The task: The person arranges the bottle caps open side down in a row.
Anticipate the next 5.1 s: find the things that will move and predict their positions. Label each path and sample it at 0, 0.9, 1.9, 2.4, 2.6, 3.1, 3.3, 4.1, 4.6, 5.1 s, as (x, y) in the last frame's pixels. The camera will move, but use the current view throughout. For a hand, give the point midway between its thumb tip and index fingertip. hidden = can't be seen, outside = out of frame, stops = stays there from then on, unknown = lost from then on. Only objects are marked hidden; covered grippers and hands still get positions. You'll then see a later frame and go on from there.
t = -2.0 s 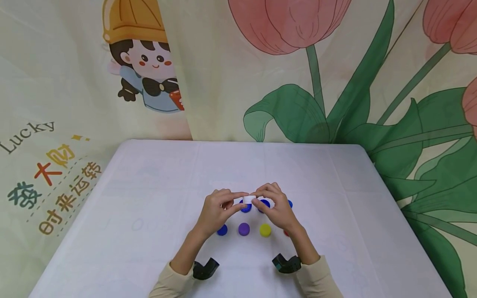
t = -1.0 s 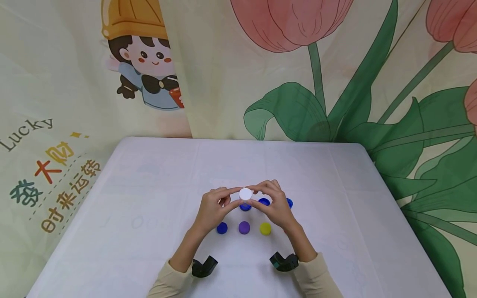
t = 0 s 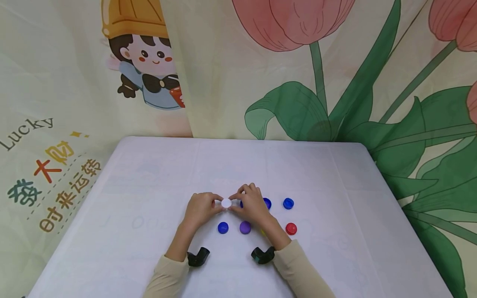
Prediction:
large blue bottle cap: (243, 204) (243, 204) (253, 195) (258, 196) (258, 196) (259, 197) stops
left hand: (212, 203) (225, 197) (238, 195) (242, 195) (240, 192) (241, 196) stops
right hand: (217, 202) (236, 196) (243, 195) (248, 196) (248, 197) (248, 197) (248, 197) (252, 196) stops

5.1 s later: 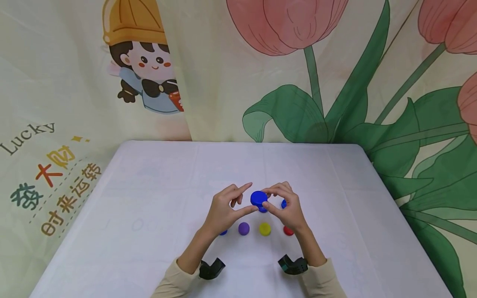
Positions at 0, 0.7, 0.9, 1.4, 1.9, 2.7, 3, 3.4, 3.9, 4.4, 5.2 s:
large blue bottle cap: (259, 198) (250, 193) (247, 195) (245, 203) stops
large blue bottle cap: (263, 208) (263, 208) (263, 208) (263, 208) (263, 208) (262, 205) (265, 197) (268, 191) (267, 192) (267, 192) (269, 196)
left hand: (242, 196) (236, 194) (234, 195) (232, 203) (232, 202) (248, 204) (251, 197) (252, 191) (249, 187) (249, 190) (251, 195)
right hand: (251, 196) (242, 193) (239, 194) (236, 202) (239, 202) (253, 204) (255, 197) (258, 191) (258, 191) (258, 192) (261, 195)

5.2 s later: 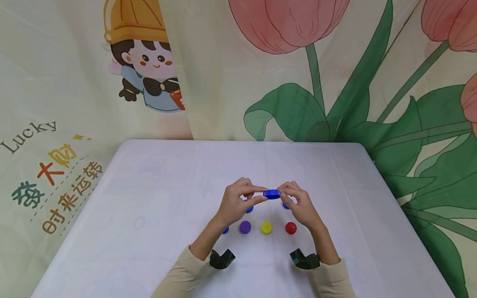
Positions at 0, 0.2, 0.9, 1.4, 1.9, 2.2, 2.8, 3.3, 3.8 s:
large blue bottle cap: (271, 195) (272, 196) (272, 194) (272, 192) (269, 200) (267, 204) stops
left hand: (253, 194) (254, 196) (255, 194) (256, 193) (254, 201) (252, 204) (260, 198) (272, 200) (273, 199)
right hand: (263, 194) (262, 193) (263, 192) (262, 192) (258, 200) (258, 203) (266, 195) (278, 202) (276, 201)

